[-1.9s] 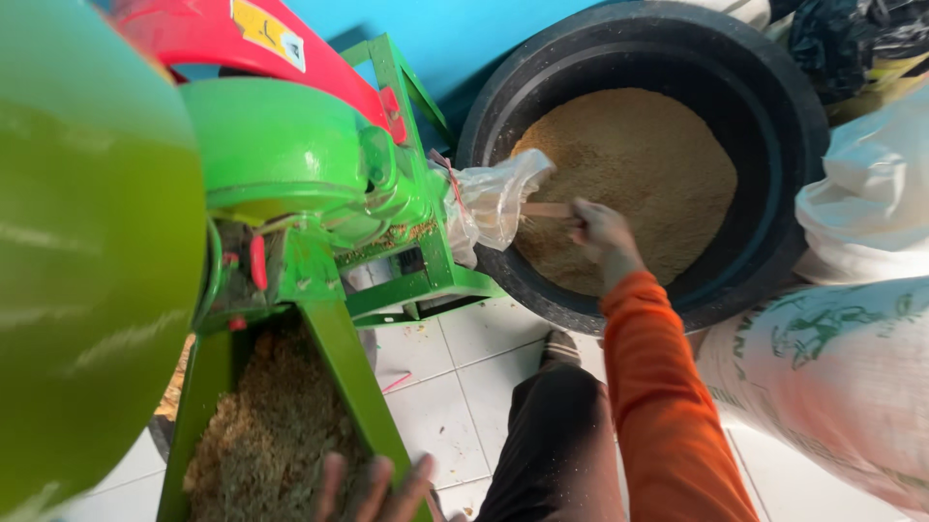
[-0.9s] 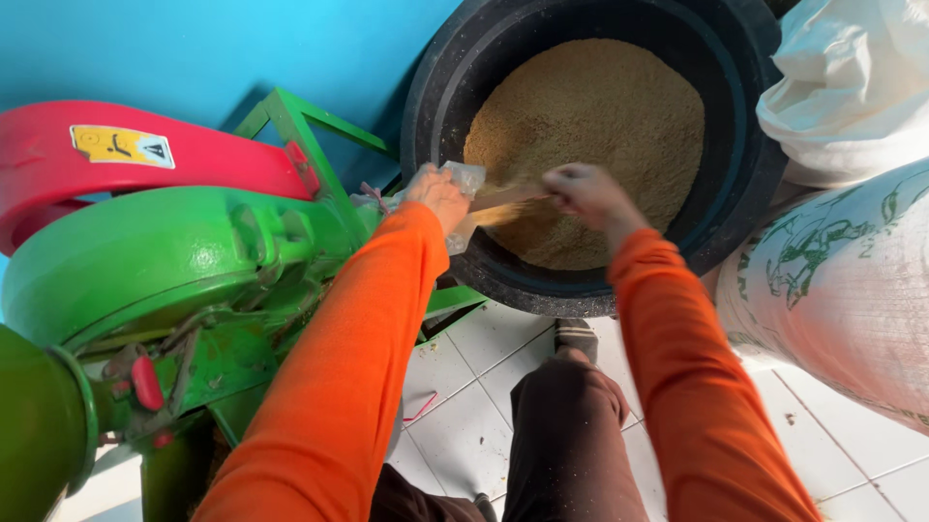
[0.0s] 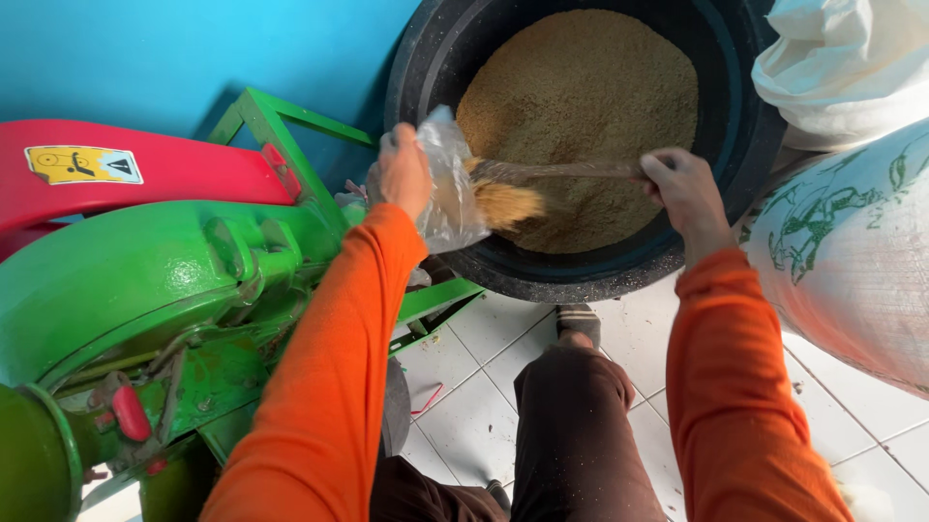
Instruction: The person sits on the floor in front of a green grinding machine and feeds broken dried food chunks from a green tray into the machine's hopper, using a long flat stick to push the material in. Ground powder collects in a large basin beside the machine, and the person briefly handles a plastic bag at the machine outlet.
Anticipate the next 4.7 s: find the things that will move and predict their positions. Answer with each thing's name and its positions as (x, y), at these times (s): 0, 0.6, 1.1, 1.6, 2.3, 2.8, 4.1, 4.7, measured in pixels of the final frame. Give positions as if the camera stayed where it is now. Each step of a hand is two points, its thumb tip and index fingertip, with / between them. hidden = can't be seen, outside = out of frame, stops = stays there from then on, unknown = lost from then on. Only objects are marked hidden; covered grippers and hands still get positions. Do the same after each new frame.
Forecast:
long flat wooden stick: (559, 171) (563, 215) hidden hidden (565, 196) (499, 175) (482, 163) (577, 179)
clear plastic bag: (443, 186) (424, 179) (424, 178) (433, 171) (451, 180) (428, 175) (422, 178) (429, 171)
left hand: (430, 137)/(419, 123) (460, 198)/(477, 181) (454, 191)/(461, 183) (466, 203)/(475, 199) (451, 184)/(488, 161) (484, 175)/(485, 172) (464, 167)/(468, 160) (471, 197)/(483, 187)
right hand: (632, 148)/(628, 151) (599, 229)/(598, 216) (551, 246)/(541, 224) (592, 214)/(576, 190) (607, 216)/(610, 206) (480, 158)/(484, 149) (456, 156)/(448, 154) (630, 160)/(626, 157)

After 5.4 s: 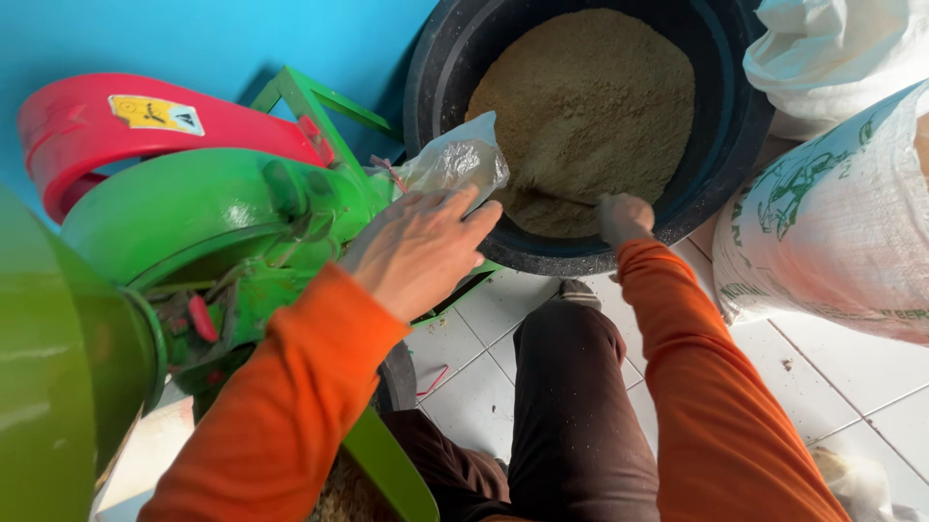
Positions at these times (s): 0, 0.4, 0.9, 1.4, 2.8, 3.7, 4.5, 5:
long flat wooden stick: (563, 199) (607, 168) (642, 233) (530, 511) outside outside outside outside
left hand: (478, 262)/(482, 221) (399, 413)/(396, 349) outside outside outside outside outside outside
right hand: (598, 218)/(601, 211) (625, 198)/(638, 196) (645, 248)/(656, 236) outside outside outside outside outside

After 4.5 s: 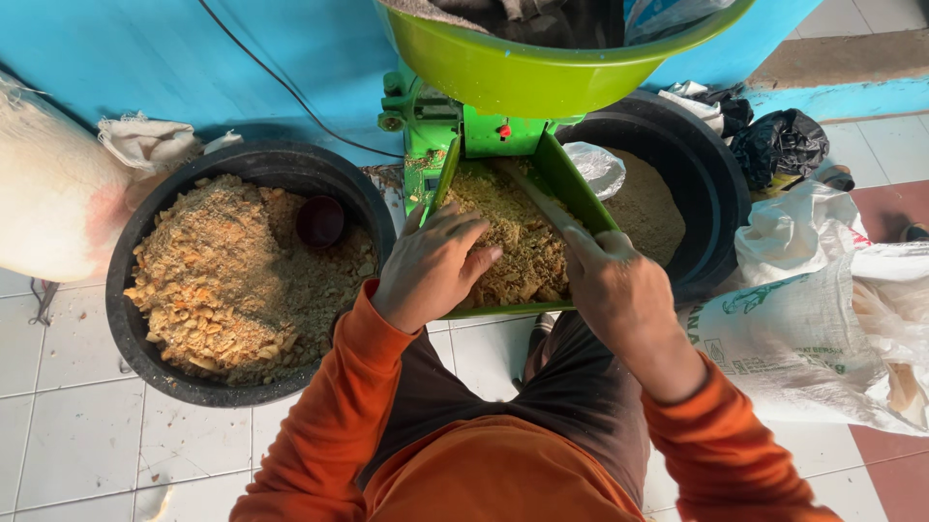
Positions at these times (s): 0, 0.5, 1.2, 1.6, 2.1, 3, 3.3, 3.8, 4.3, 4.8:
long flat wooden stick: (549, 207) (569, 209) (596, 218) (554, 197) (571, 195) (595, 209) (559, 200) (565, 191) (645, 237) (574, 215)
left hand: (497, 253)/(481, 231) (475, 255)/(479, 235) (478, 256)/(471, 237) (481, 256)/(473, 241) (480, 257)/(471, 245) stops
right hand: (573, 252)/(572, 232) (596, 257)/(595, 235) (654, 269)/(653, 242) (577, 243)/(578, 221) (618, 236)/(618, 218) (671, 271)/(658, 246) (594, 254)/(594, 232) (605, 237)/(600, 214) (739, 248)/(725, 225) (620, 277)/(613, 251)

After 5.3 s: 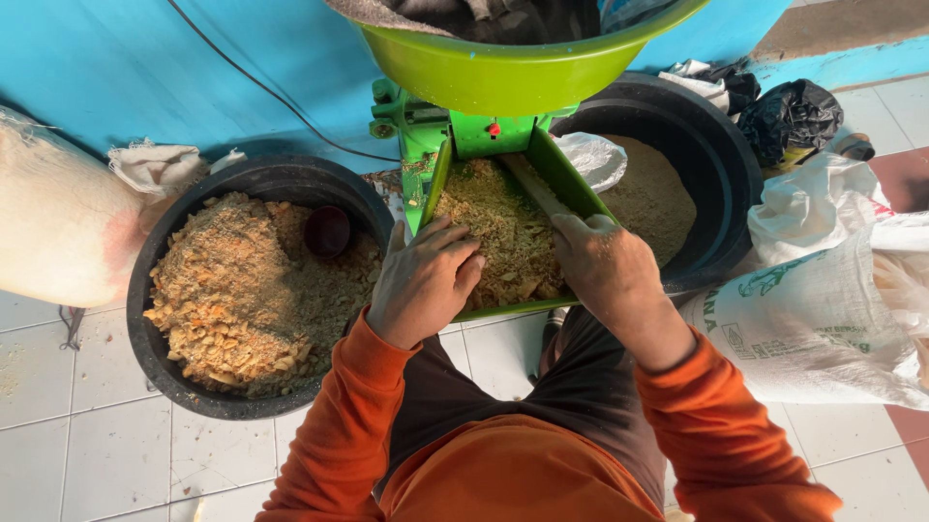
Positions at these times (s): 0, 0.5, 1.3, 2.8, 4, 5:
long flat wooden stick: (540, 193) (580, 198) (644, 224) (565, 214) (559, 193) (696, 238)
left hand: (479, 263)/(472, 248) (475, 261)/(470, 244) (472, 264)/(467, 248) (476, 261)/(471, 249) (477, 262)/(472, 250) (527, 260)/(514, 259)
right hand: (559, 236)/(562, 220) (641, 238)/(638, 221) (746, 244)/(735, 222) (602, 275)/(601, 242) (598, 241)/(597, 222) (772, 261)/(760, 236)

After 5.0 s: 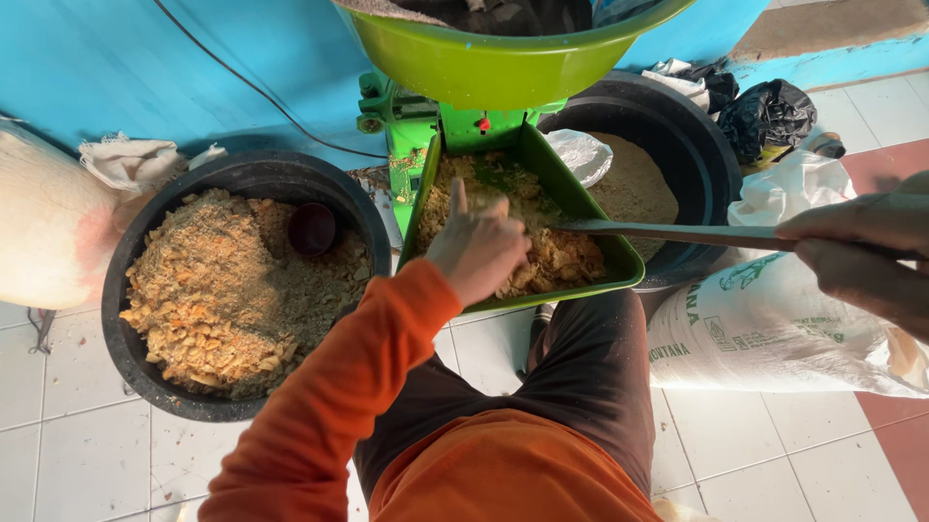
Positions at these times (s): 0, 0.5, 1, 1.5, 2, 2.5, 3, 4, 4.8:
long flat wooden stick: (682, 232) (610, 220) (581, 212) (572, 206) (569, 194) (683, 237) (638, 219) (555, 197) (543, 193)
left hand: (516, 255)/(504, 254) (489, 247)/(483, 241) (492, 239)/(488, 251) (480, 246)/(476, 261) (488, 215)/(491, 221) (548, 251)/(520, 245) (492, 256)/(474, 220) (491, 263)/(465, 237) (489, 267)/(464, 248)
right hand: (755, 254)/(743, 230) (671, 265)/(668, 242) (615, 266)/(614, 239) (602, 253)/(601, 226) (597, 237)/(597, 212) (766, 273)/(763, 252) (710, 274)/(706, 246) (588, 248)/(592, 230) (567, 233)/(570, 220)

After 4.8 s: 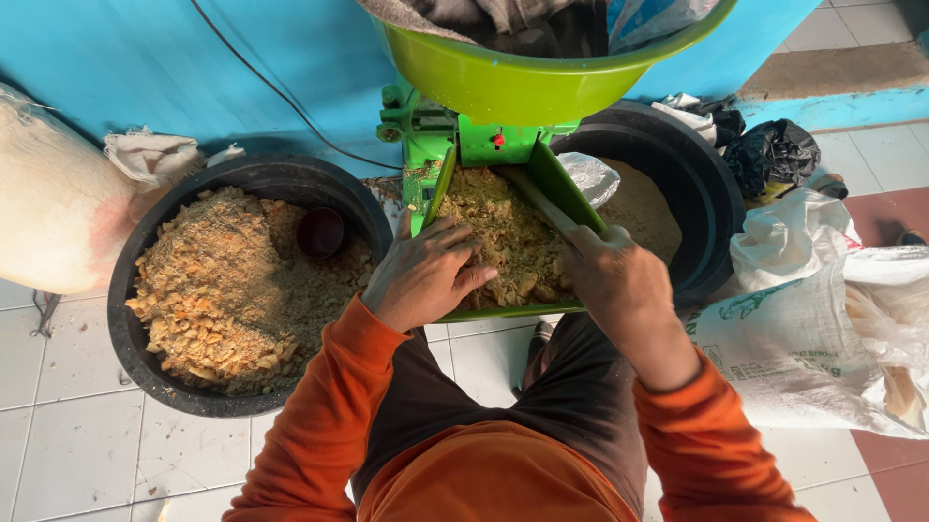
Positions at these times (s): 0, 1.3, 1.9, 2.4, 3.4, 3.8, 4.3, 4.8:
long flat wooden stick: (549, 207) (554, 209) (586, 212) (617, 237) (549, 204) (625, 232) (555, 208) (583, 205)
right hand: (569, 247)/(573, 235) (584, 262)/(590, 242) (641, 255)/(643, 241) (701, 283)/(691, 265) (570, 245)/(577, 228) (685, 276)/(688, 256) (578, 248)/(586, 236) (623, 245)/(626, 231)

